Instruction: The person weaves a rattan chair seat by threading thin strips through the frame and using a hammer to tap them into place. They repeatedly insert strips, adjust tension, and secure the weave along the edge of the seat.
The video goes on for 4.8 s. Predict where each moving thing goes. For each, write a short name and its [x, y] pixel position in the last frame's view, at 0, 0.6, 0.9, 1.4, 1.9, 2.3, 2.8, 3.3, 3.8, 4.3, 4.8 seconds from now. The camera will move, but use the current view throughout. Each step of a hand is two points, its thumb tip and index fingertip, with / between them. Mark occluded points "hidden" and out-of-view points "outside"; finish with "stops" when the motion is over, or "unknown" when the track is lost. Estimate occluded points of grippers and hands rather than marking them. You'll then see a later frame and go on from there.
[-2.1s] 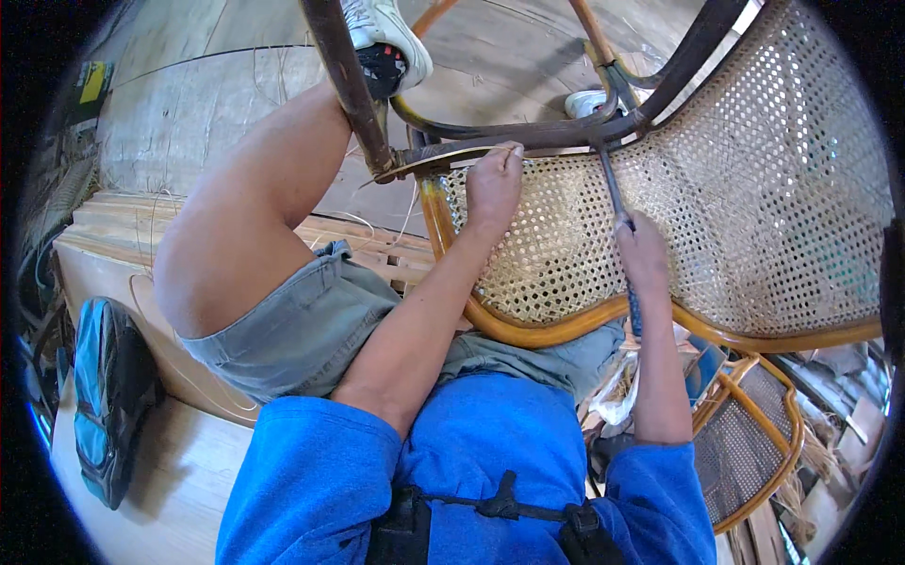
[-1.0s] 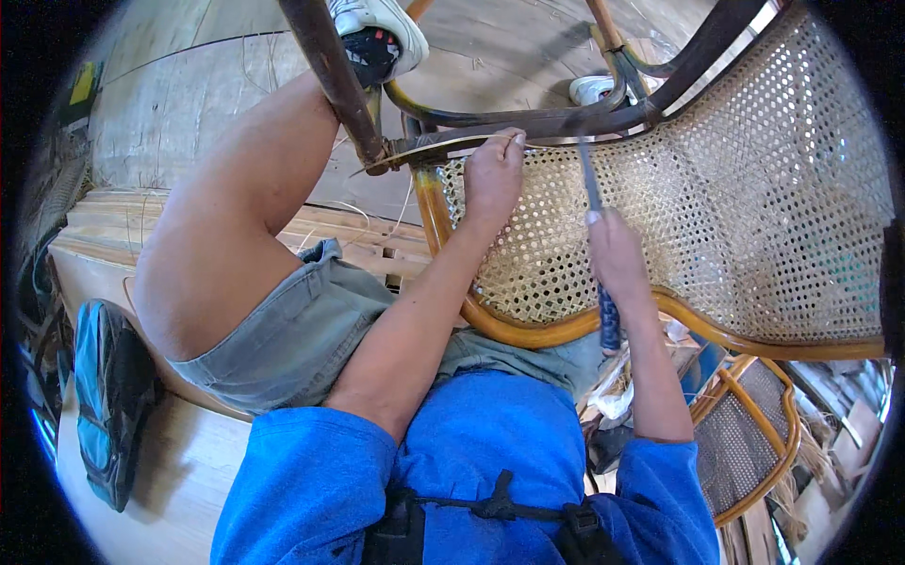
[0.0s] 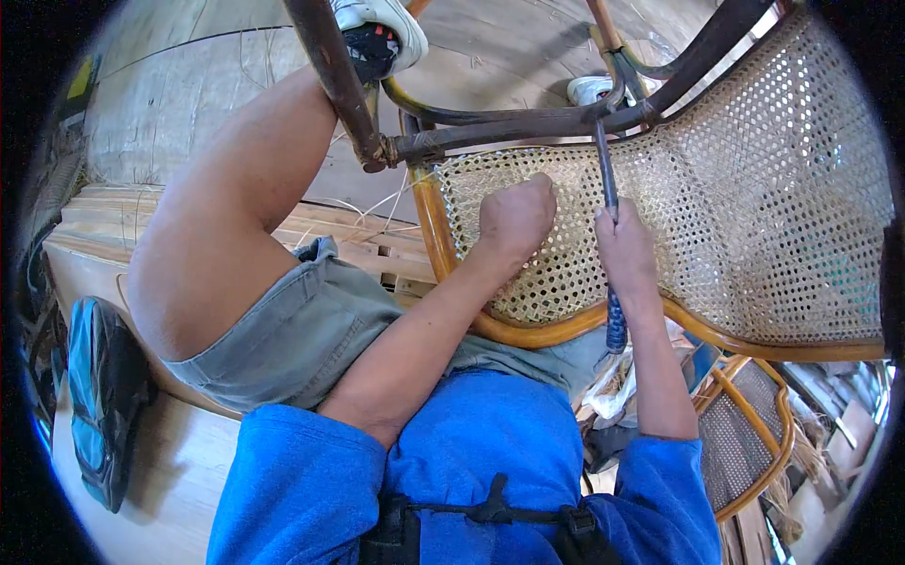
hammer with blue wrapped handle: [612, 226] [609, 229] [626, 220] [635, 213] stops
dark-handled cutting pliers: hidden hidden hidden hidden hidden hidden hidden [594, 429] [552, 402] [581, 412] [613, 386]
small nail: hidden hidden hidden [548, 211] [555, 230] [555, 229] [580, 230] hidden hidden hidden [620, 335]
left hand: [551, 193]/[539, 193] [552, 190]/[539, 194] [550, 181]/[536, 184] [509, 137]/[587, 184] [523, 147]/[599, 201] [524, 152]/[594, 202] [560, 184]/[587, 210] [602, 243]/[603, 245] [613, 275]/[611, 276] [622, 307]/[621, 312] [620, 332]/[619, 330]
right hand: [598, 213]/[608, 222] [598, 214]/[605, 221] [618, 219]/[630, 216] [624, 207]/[635, 190] [576, 234]/[577, 219] [563, 257]/[572, 252] [579, 243]/[582, 238] [638, 294]/[639, 285] [556, 393]/[567, 385] [576, 395]/[578, 381] [620, 347]/[605, 359]

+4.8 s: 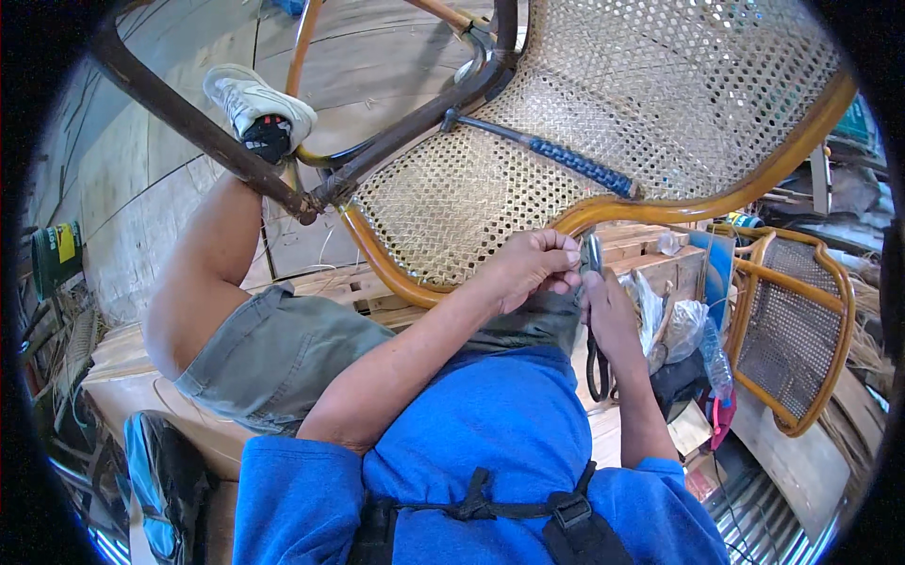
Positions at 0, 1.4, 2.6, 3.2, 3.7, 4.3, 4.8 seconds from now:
dark-handled cutting pliers: [595, 311] [588, 356] [600, 357] [603, 300] [592, 291] [592, 355] hidden
small nail: [580, 258] hidden hidden [570, 233] [564, 229] [552, 220] [541, 212]
left hand: [576, 255]/[577, 255] [569, 252]/[567, 243] [556, 227]/[551, 228] [564, 227]/[561, 230] [557, 225]/[558, 227] [566, 228]/[565, 235] [542, 215]/[536, 198]
right hand: [592, 272]/[589, 293] [609, 281]/[604, 274] [593, 338]/[593, 328] [575, 261]/[586, 268] [562, 254]/[572, 252] [594, 312]/[589, 318] [556, 210]/[549, 200]

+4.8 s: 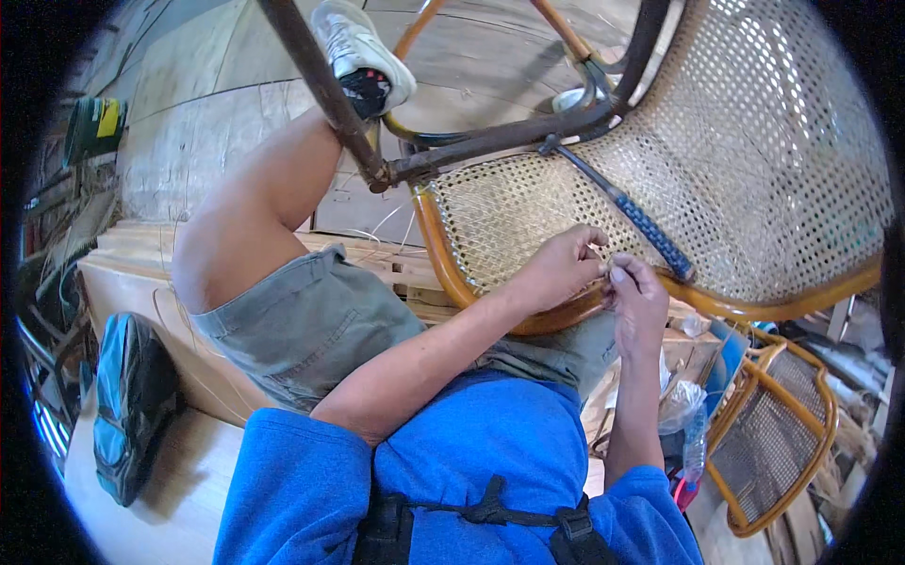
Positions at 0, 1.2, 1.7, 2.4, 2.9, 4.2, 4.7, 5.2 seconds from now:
left hand: [607, 267]/[604, 249] [480, 146]/[485, 153] [480, 146]/[486, 149] [498, 144]/[506, 151] [498, 146]/[510, 161] [488, 144]/[499, 151] [504, 142]/[516, 150] [482, 147]/[487, 148]
right hand: [619, 267]/[615, 255] [544, 148]/[541, 143] [544, 152]/[541, 146] [543, 152]/[539, 145] [547, 156]/[538, 151] [545, 149]/[545, 148] [547, 157]/[538, 151] [622, 194]/[631, 181]

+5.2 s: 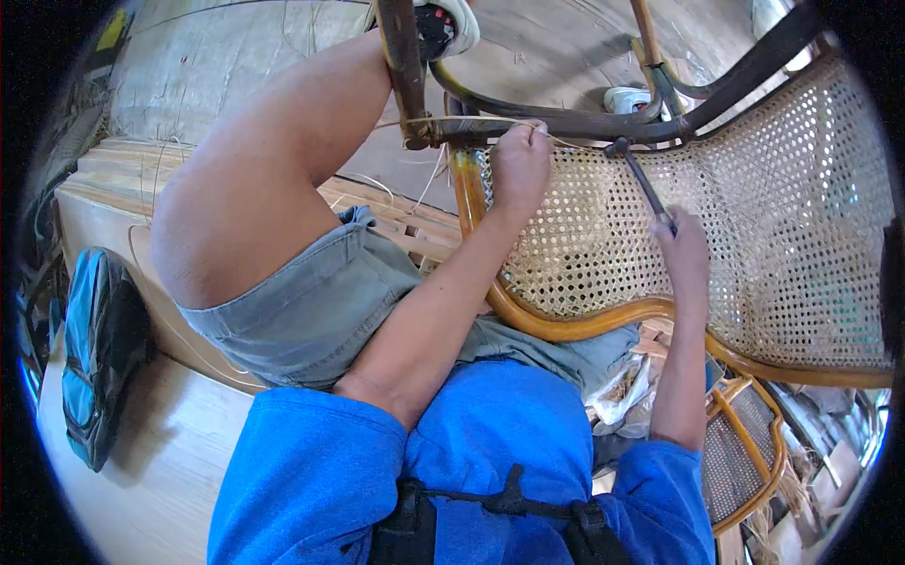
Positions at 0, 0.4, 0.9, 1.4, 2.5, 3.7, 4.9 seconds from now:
hammer with blue wrapped handle: [662, 220] [648, 246] [648, 244] [634, 234] [624, 234] [630, 237] [621, 236]
left hand: [541, 127]/[543, 128] [543, 134]/[543, 133] [543, 136]/[544, 135] [539, 135]/[539, 135] [538, 129]/[539, 128] [576, 150]/[563, 148] [572, 145]/[562, 150]
right hand: [664, 217]/[674, 206] [643, 231]/[641, 243] [630, 228]/[640, 239] [620, 217]/[627, 231] [611, 215]/[619, 233] [615, 229]/[626, 238] [609, 224]/[617, 235]

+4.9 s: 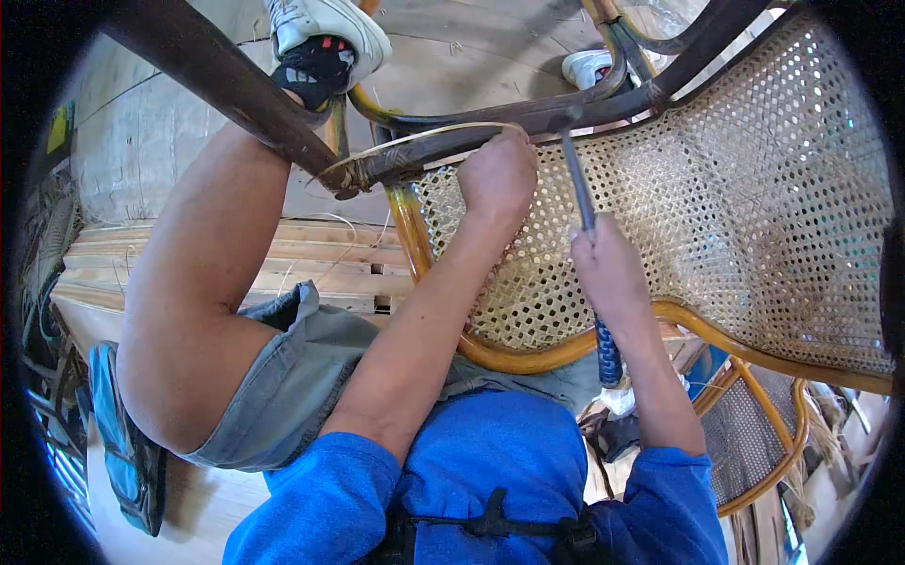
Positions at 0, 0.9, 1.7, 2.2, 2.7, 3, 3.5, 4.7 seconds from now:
hammer with blue wrapped handle: [593, 247] [644, 244] [651, 268] [637, 266] [635, 266] [648, 242] [612, 246] [640, 219]
thin rattan strip: [436, 131] [467, 156] hidden hidden hidden hidden hidden hidden
left hand: [524, 143]/[515, 150] [553, 170]/[530, 147] [544, 120]/[525, 104] [525, 141]/[511, 119] [525, 139]/[510, 119] [521, 142]/[507, 121] [524, 148]/[499, 124] [470, 34]/[519, 69]
right hand: [579, 231]/[592, 240] [634, 239]/[645, 236] [635, 252]/[638, 256] [624, 259]/[628, 262] [621, 256]/[625, 260] [630, 247]/[640, 241] [595, 235]/[609, 228] [630, 212]/[645, 204]

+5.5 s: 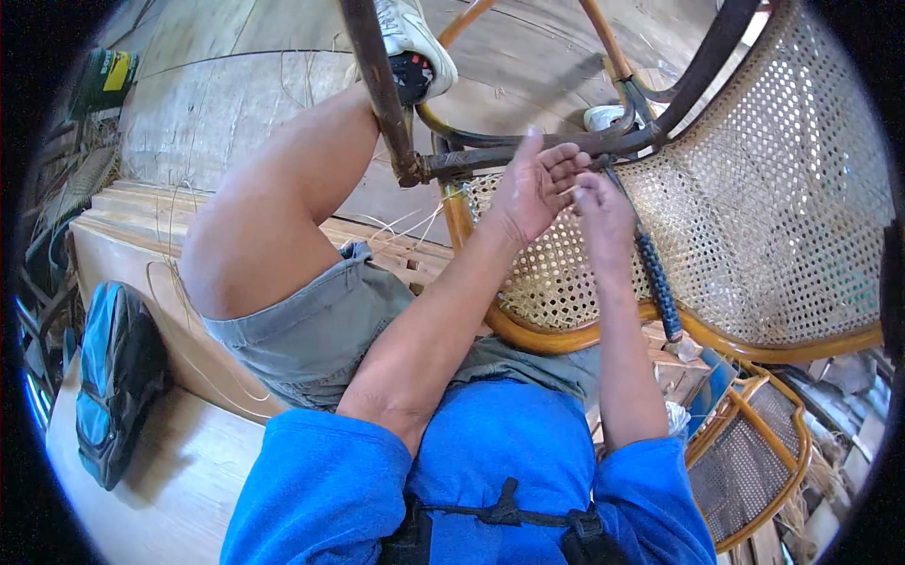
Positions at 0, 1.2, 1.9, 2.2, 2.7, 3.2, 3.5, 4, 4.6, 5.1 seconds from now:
hammer with blue wrapped handle: [643, 243] [643, 243] [643, 243] [643, 243] [643, 243] [643, 243] [643, 238] [634, 248] [620, 243] [631, 246]
thin rattan strip: hidden [478, 135] [486, 146] [475, 148] [473, 160] [466, 158] [464, 159] [466, 157] [463, 155] hidden
left hand: [526, 129]/[574, 151] [536, 146]/[529, 148] [548, 157]/[544, 160] [550, 158]/[545, 160] [538, 163]/[534, 163] [534, 163]/[530, 162] [533, 163]/[527, 161] [533, 164]/[527, 162] [534, 165]/[530, 166] [538, 174]/[528, 178]
right hand: [579, 189]/[580, 184] [572, 168]/[566, 161] [570, 171]/[564, 162] [571, 163]/[568, 164] [569, 168]/[563, 165] [572, 172]/[563, 165] [641, 215]/[649, 198] [623, 249]/[635, 244] [605, 237]/[617, 239] [615, 238]/[621, 243]

